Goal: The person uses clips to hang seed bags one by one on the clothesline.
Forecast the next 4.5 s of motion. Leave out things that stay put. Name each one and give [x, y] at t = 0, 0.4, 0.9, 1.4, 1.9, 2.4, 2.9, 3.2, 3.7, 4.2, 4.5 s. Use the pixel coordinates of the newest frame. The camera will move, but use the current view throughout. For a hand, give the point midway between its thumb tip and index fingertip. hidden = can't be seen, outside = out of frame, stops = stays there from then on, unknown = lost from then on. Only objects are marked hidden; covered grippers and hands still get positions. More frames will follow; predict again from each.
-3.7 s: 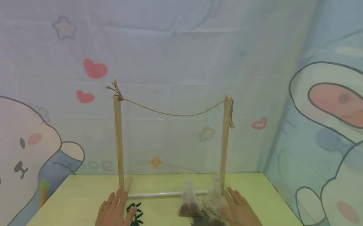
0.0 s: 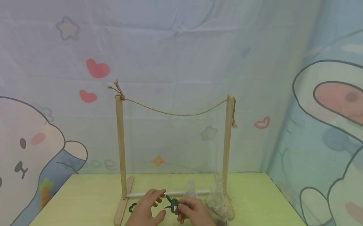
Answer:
green plastic clip: [172, 205] [172, 206] [170, 206] [161, 202] [160, 203] [160, 203] [161, 203] [160, 201] [158, 188] [154, 159] hidden
clear bag of brown seeds: [191, 193] [191, 193] [191, 193] [186, 204] [187, 202] [188, 202] [190, 204] [190, 208] [187, 204] [182, 192] hidden
left hand: [174, 193] [176, 194] [175, 193] [168, 190] [166, 190] [166, 191] [166, 191] [166, 190] [164, 179] [159, 153] unknown
right hand: [180, 197] [178, 200] [179, 199] [196, 186] [201, 186] [199, 187] [196, 192] [196, 193] [194, 189] [190, 177] unknown

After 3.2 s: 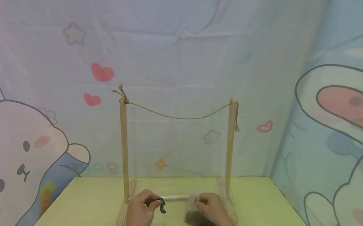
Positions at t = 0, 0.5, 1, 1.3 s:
green plastic clip: [162, 205] [160, 192] [157, 163] hidden
clear bag of brown seeds: [195, 212] [191, 207] [185, 194] hidden
left hand: [168, 193] [167, 182] [162, 156] unknown
right hand: [199, 197] [197, 193] [193, 181] unknown

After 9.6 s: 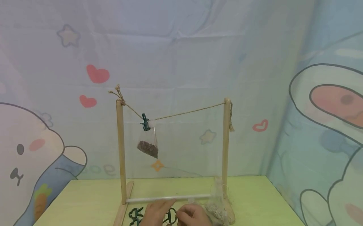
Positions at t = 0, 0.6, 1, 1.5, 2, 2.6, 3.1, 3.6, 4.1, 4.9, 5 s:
green plastic clip: [170, 217] [173, 210] [173, 211] [166, 209] [167, 205] [167, 206] [168, 207] [168, 205] [167, 190] [162, 141] [162, 135]
clear bag of pale seeds: [216, 206] [216, 206] [216, 206] [216, 206] [215, 205] [215, 203] [213, 203] [212, 202] [208, 197] [200, 171] [199, 167]
right hand: [182, 205] [183, 203] [181, 207] [199, 192] [222, 185] [223, 188] [219, 192] [218, 190] [213, 186] [199, 157] [198, 154]

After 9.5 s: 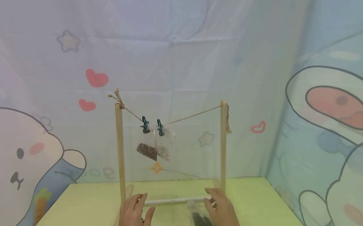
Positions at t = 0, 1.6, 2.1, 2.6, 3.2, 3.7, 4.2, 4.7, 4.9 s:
green plastic clip: hidden [139, 223] [141, 223] [143, 223] [166, 211] [173, 212] [178, 214] [174, 212] [172, 210]
right hand: [207, 187] [170, 220] [167, 224] [172, 218] [179, 204] [177, 207] [181, 208] [188, 201] [198, 195]

